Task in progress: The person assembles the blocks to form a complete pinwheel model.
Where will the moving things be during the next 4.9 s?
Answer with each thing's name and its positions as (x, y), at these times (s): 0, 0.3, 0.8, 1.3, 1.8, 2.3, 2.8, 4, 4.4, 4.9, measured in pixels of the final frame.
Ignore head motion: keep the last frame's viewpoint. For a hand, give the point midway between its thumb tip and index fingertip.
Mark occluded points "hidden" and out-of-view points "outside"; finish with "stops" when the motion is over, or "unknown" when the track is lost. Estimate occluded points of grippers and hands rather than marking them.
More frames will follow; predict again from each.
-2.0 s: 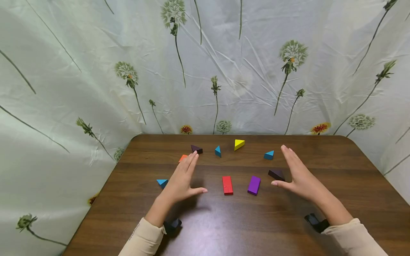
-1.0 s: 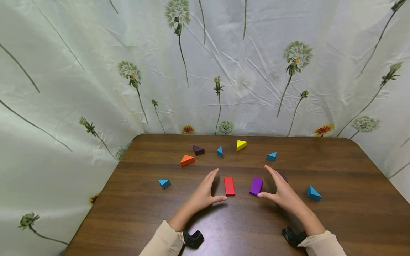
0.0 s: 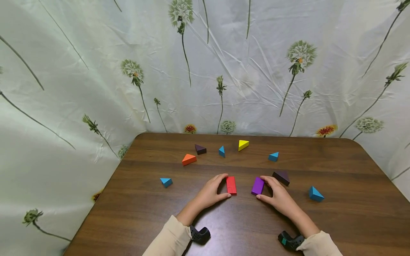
red rectangular block: (231, 185) (232, 182) (233, 179) (235, 178) (237, 179) stops
purple rectangular block: (258, 186) (256, 186) (249, 194) (245, 197) (243, 199) stops
left hand: (228, 185) (229, 182) (230, 179) (231, 177) (233, 179) (236, 180) (237, 181) (237, 189) stops
right hand: (257, 187) (256, 186) (248, 194) (245, 199) (243, 200) (241, 201) (240, 201) (241, 197) stops

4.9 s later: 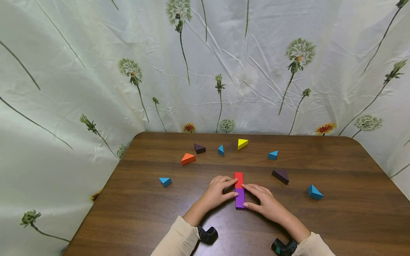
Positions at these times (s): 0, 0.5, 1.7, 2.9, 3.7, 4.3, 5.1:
blue triangular block: (315, 192) (315, 192) (315, 192) (315, 192) (315, 191) (312, 184) (281, 165)
right hand: (241, 195) (241, 196) (261, 184) (315, 189) (314, 191) (311, 183) (278, 165)

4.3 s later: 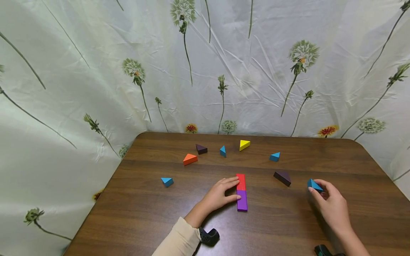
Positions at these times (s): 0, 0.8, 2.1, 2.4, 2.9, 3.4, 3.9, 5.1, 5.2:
blue triangular block: (314, 186) (283, 166) (249, 162) (246, 164) (245, 166) (243, 167) (240, 168) stops
right hand: (313, 185) (280, 166) (246, 164) (243, 165) (242, 167) (244, 168) (240, 169) stops

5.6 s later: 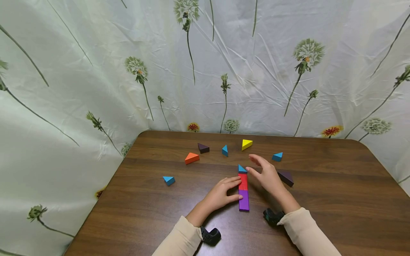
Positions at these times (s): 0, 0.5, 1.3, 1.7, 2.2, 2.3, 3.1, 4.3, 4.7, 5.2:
dark brown triangular block: (286, 177) (286, 177) (286, 177) (286, 177) (285, 175) (285, 174) (270, 164) (252, 165) (250, 167) (249, 168)
right hand: (247, 163) (267, 165) (284, 174) (286, 176) (286, 173) (286, 173) (272, 163) (252, 164) stops

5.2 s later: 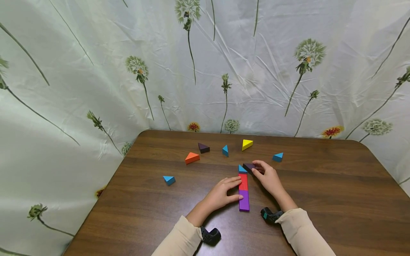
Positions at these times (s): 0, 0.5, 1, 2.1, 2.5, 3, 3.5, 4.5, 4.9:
right hand: (251, 166) (249, 167) (248, 166) (247, 167) (247, 167) (249, 163) (262, 152) (279, 154) (280, 155)

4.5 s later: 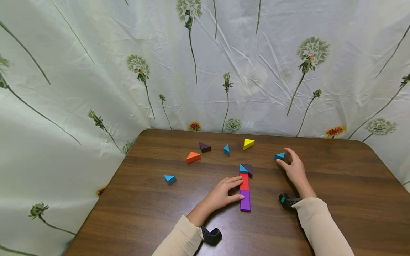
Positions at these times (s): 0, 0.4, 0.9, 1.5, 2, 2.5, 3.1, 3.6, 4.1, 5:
blue triangular block: (280, 156) (280, 156) (279, 156) (276, 153) (266, 150) (255, 152) (249, 158) (248, 159) (247, 159) (245, 161)
right hand: (281, 154) (281, 155) (282, 155) (278, 152) (267, 149) (255, 150) (250, 156) (249, 157) (248, 156) (245, 158)

